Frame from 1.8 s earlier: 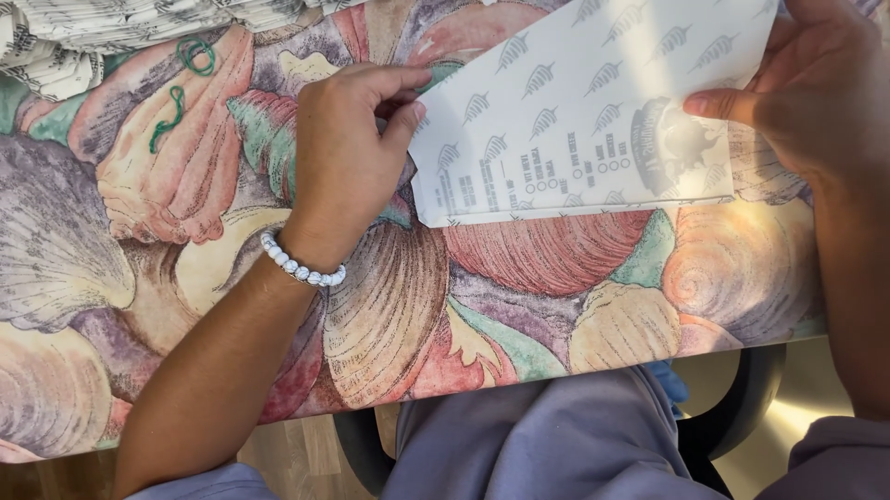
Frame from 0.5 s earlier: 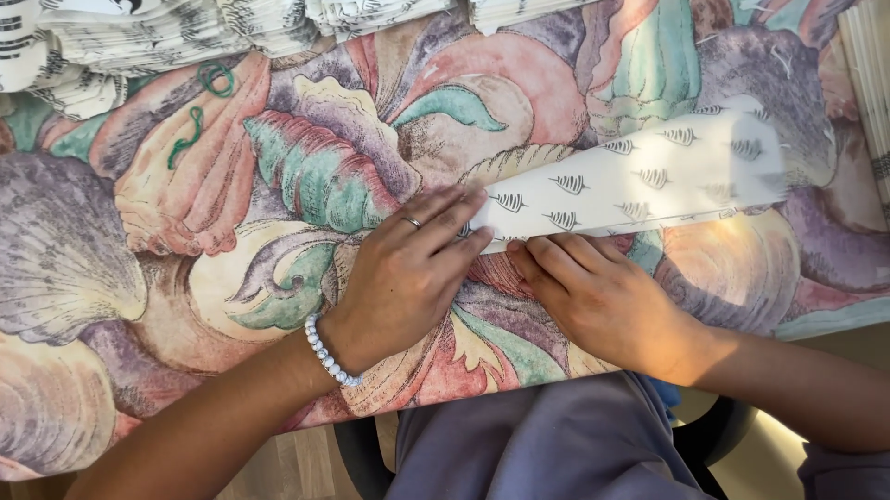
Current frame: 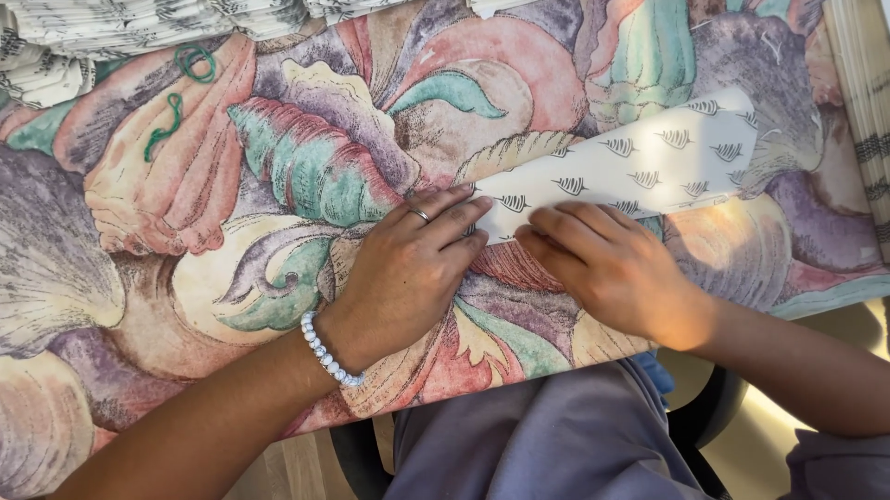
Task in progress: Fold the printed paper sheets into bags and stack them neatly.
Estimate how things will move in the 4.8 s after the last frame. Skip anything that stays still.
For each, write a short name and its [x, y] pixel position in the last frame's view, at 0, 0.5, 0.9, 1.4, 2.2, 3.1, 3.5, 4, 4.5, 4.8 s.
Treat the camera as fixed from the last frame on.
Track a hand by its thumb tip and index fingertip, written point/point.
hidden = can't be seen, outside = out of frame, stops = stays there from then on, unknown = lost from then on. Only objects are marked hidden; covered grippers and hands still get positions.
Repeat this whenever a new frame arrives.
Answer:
folded leaf-print paper bag: [626, 169] [624, 172] [622, 176] [591, 178] [588, 172] [587, 179] [584, 178] [580, 179] stops
left hand: [473, 247]/[486, 237] [474, 255]/[479, 249] [446, 263]/[521, 228] [476, 261]/[502, 234] [517, 242]/[524, 245] [547, 248]/[573, 224] [533, 243]/[569, 221] [494, 246]/[562, 218] [503, 236]/[579, 207] [513, 238]/[579, 205]
right hand: [541, 248]/[522, 236] [536, 243]/[530, 239] [572, 245]/[551, 229] [661, 214]/[641, 209] [628, 213]/[613, 214] [636, 223]/[638, 215] [647, 210]/[668, 216] [660, 208]/[670, 217] [649, 209]/[674, 223] [658, 212]/[634, 210]

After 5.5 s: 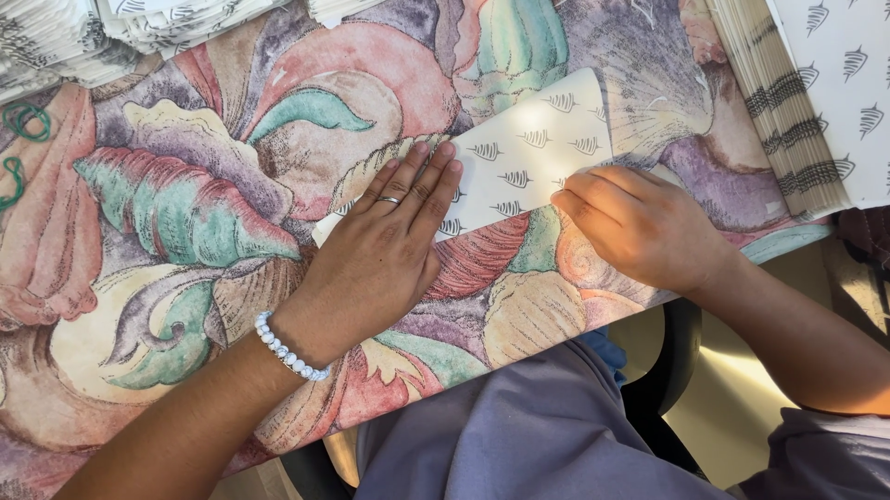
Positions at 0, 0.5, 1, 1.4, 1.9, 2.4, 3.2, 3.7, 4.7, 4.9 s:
folded leaf-print paper bag: [481, 169] [481, 171] [486, 166] [480, 160] [485, 159] [484, 162] [481, 171] [485, 163] [474, 191] [463, 188]
left hand: [434, 239]/[459, 163] [439, 246]/[456, 171] [452, 262]/[490, 204] [462, 264]/[499, 205] [460, 265]/[501, 211] [455, 257]/[478, 189] [464, 257]/[471, 193] [446, 291]/[481, 218] [406, 255]/[390, 194] [429, 200]/[412, 154]
right hand: [566, 199]/[566, 201] [495, 172]/[456, 144] [616, 92]/[567, 70] [551, 200]/[535, 191] [590, 181]/[585, 179] [592, 187]/[584, 188] [520, 145]/[474, 122] [606, 91]/[560, 83] [576, 133]/[538, 114] [548, 151]/[521, 98]

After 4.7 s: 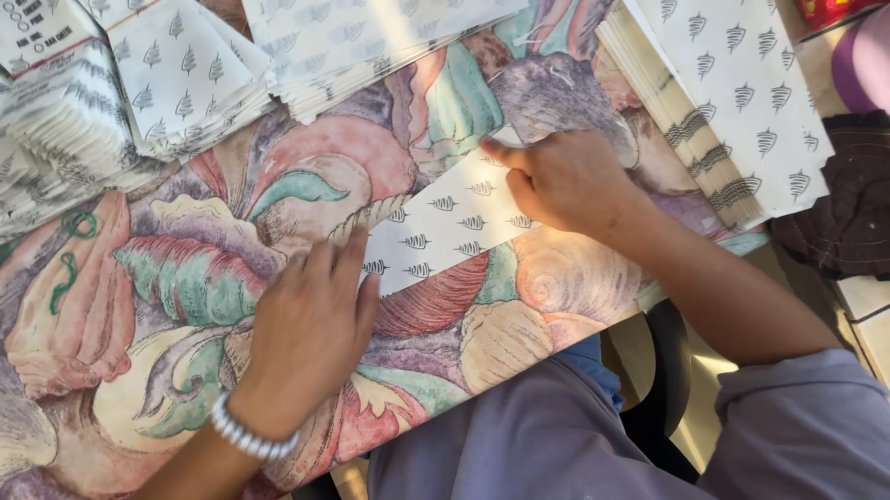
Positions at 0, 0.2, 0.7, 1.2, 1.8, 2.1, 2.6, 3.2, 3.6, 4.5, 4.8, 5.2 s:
folded leaf-print paper bag: [442, 219] [437, 216] [598, 69] outside [739, 17] stops
bunch of printed paper sheets: [375, 25] [375, 25] [375, 25] [375, 25] outside outside outside outside outside outside outside [271, 111]
left hand: [380, 278]/[362, 227] [399, 230]/[379, 192] [556, 142]/[539, 143] [477, 35]/outside [398, 42]/[366, 24] [387, 70]/[387, 59] [388, 62]/[353, 22] [356, 47]/[359, 71] [366, 48]/[340, 30] outside outside [202, 177]/[179, 144]
right hand: [518, 159]/[488, 148] [500, 177]/[467, 136] [620, 154]/[732, 73] outside [433, 2]/outside [420, 22]/outside outside outside [403, 21]/outside outside outside [383, 74]/outside

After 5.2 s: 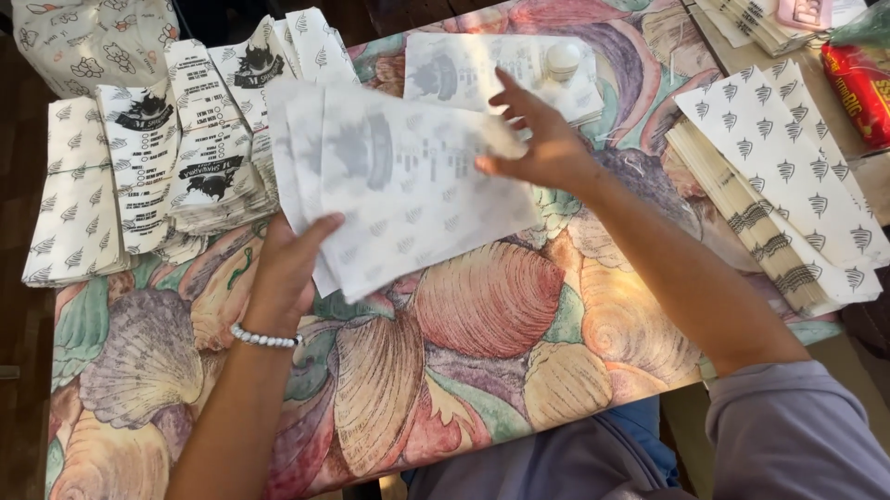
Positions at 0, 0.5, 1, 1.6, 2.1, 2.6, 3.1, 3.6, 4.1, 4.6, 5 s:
bunch of printed paper sheets: [406, 181] [412, 201] [413, 186] [433, 161] [425, 156] [438, 171] [432, 152] [446, 140] [451, 156] [436, 146] [442, 143]
left hand: [343, 217]/[330, 195] [337, 211]/[342, 191] [321, 185]/[316, 167] [335, 189]/[342, 195] [331, 178]/[333, 195] [353, 182]/[348, 175] [361, 178]/[351, 163] [361, 190]/[359, 196] [360, 183]/[359, 172] [345, 184]/[344, 175] [351, 190]/[357, 199]
right hand: [477, 162]/[498, 70] [503, 157]/[531, 66] [519, 162]/[540, 63] [523, 166]/[560, 80] [527, 163]/[574, 67] [527, 178]/[535, 112] [525, 163]/[534, 125] [532, 162]/[541, 115] [528, 166]/[540, 108] [537, 148]/[564, 88] [533, 155]/[575, 84]

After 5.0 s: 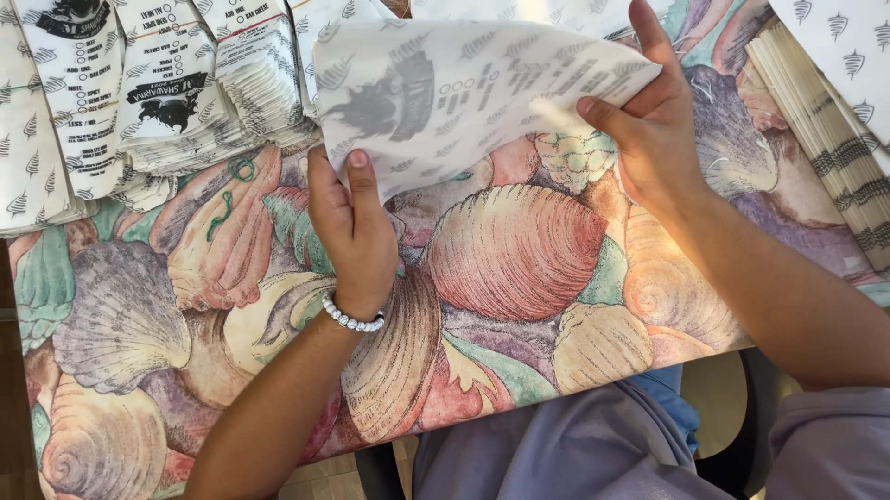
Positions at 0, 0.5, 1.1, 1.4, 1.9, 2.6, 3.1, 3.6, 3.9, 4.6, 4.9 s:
bunch of printed paper sheets: [473, 94] [470, 102] [470, 100] [468, 91] [453, 107] [522, 274] [531, 259] stops
left hand: [355, 156]/[362, 167] [346, 121]/[356, 135] [352, 136]/[353, 121] [345, 141]/[353, 126] [354, 154]/[363, 148] [424, 214]/[429, 178] [432, 192]/[441, 189] [428, 185]/[443, 189] [426, 187]/[440, 187] stops
right hand: [579, 105]/[639, 8] [581, 105]/[637, 6] [579, 114]/[621, 24] [628, 95]/outside [485, 49]/[493, 28] [498, 186]/[494, 175] [504, 180]/[497, 180] [507, 179]/[505, 177] [517, 182]/[508, 180] [527, 180]/[515, 176] [524, 180]/[519, 173]

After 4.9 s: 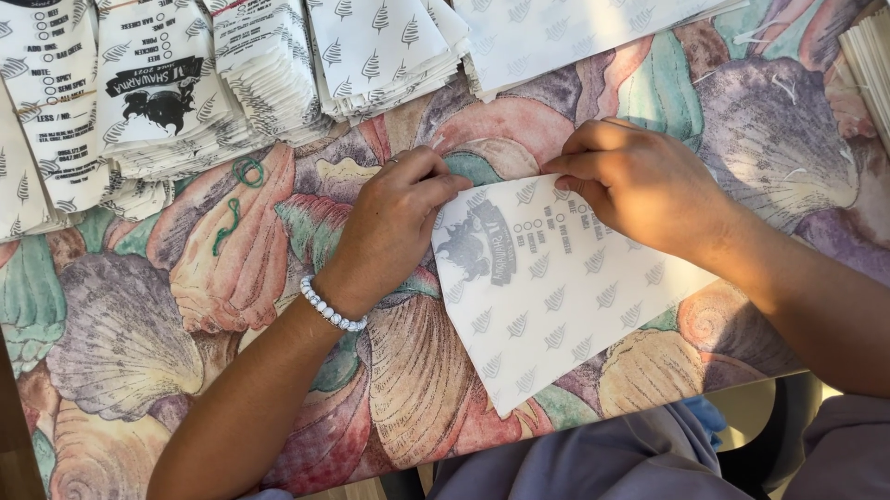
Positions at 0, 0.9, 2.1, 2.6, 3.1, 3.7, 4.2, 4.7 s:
left hand: [444, 188]/[469, 183] [436, 200]/[458, 184] [437, 201]/[454, 188] [444, 196]/[454, 194] [440, 197]/[456, 194] [445, 201]/[462, 190] [458, 206]/[460, 201] [473, 205]/[459, 137]
right hand: [561, 181]/[554, 172] [604, 183]/[547, 176] [599, 178]/[544, 178] [601, 182]/[545, 178] [589, 195]/[545, 179] [584, 201]/[543, 178] [593, 191]/[530, 182] [597, 172]/[534, 173]

